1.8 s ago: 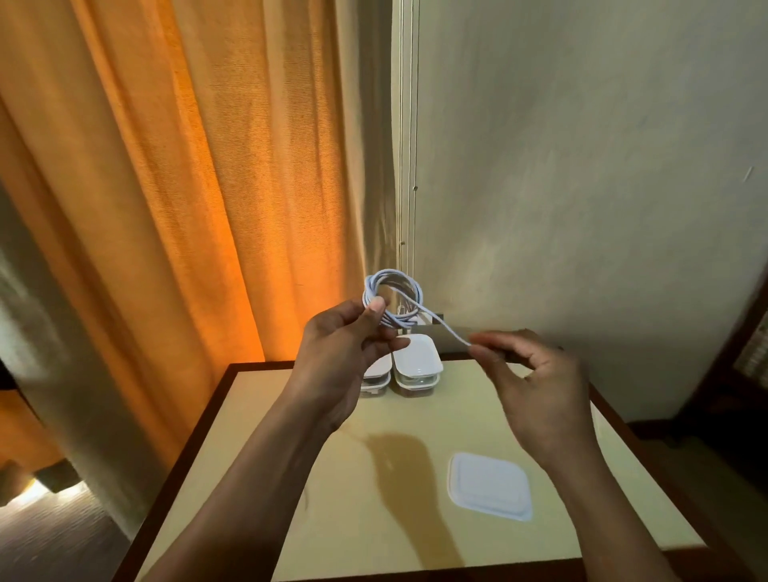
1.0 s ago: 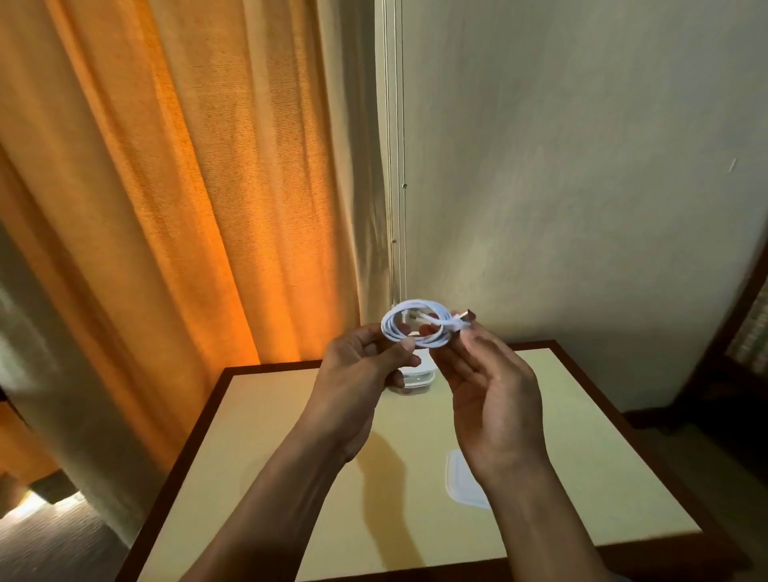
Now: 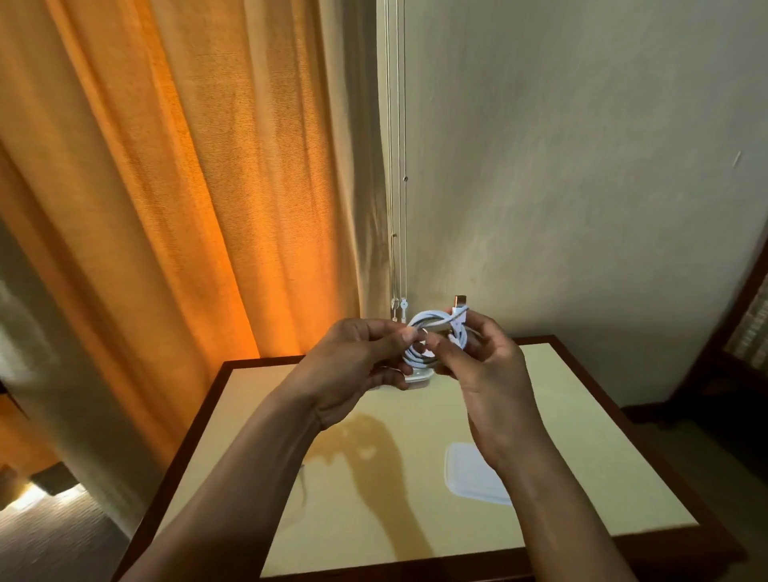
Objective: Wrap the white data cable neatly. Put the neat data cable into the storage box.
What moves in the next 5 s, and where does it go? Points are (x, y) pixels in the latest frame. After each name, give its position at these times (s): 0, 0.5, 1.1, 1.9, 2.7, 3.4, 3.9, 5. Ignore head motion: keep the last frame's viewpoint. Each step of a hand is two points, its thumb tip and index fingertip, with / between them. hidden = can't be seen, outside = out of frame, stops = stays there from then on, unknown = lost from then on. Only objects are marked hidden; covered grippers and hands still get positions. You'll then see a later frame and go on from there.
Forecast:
white data cable: (433, 336) (368, 370) (280, 459) (282, 502) (400, 512) (400, 512) (400, 512) hidden
clear plastic storage box: (295, 494) (295, 494) (295, 494) (295, 494) (315, 500) (385, 510) (382, 508) (392, 534)
white plastic lid: (480, 474) (480, 474) (480, 474) (480, 474) (480, 474) (480, 474) (475, 471) (400, 489)
left hand: (414, 335)/(425, 348) (355, 374)/(363, 369) (245, 439)/(238, 427) (257, 476)/(257, 478) (300, 490)/(291, 504) (372, 511)/(342, 499) (348, 469)/(329, 495) (373, 480)/(358, 471)
right hand: (429, 336)/(440, 313) (384, 372)/(389, 350) (298, 458)/(303, 443) (309, 498)/(306, 503) (396, 461)/(399, 441) (472, 501)/(469, 498) (485, 505)/(475, 493) (413, 510)/(422, 512)

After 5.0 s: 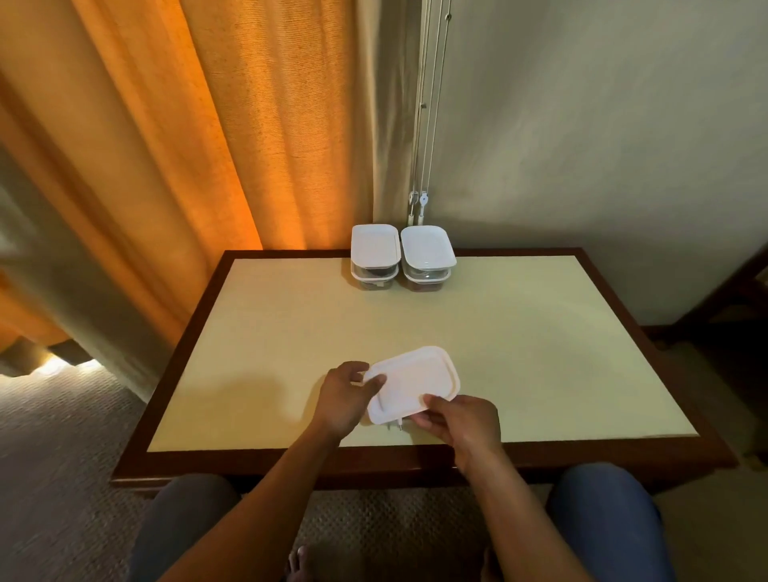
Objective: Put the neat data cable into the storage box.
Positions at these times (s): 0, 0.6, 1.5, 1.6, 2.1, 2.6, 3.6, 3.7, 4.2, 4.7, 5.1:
clear plastic storage box: (398, 422) (410, 417) hidden hidden hidden (406, 416) hidden hidden hidden (401, 376) (428, 296)
white plastic lid: (410, 384) (412, 390) (414, 397) (416, 392) (416, 390) (411, 387) (410, 382) (409, 381) (410, 385) (403, 353) (429, 276)
left hand: (381, 373)/(366, 365) (403, 423)/(387, 381) (377, 426)/(376, 419) (374, 423)/(376, 421) (377, 412)/(377, 427) (382, 378)/(372, 401) (378, 340)/(380, 370) (380, 341)/(382, 366) (397, 354)/(376, 361) (368, 351)/(363, 365) (406, 285)/(396, 283)
right hand: (421, 403)/(429, 406) (452, 389)/(460, 404) (460, 378)/(464, 377) (463, 381)/(463, 384) (459, 380)/(462, 376) (454, 391)/(458, 382) (449, 345)/(446, 368) (449, 346)/(444, 369) (439, 345)/(445, 365) (438, 359)/(436, 366) (445, 299)/(452, 276)

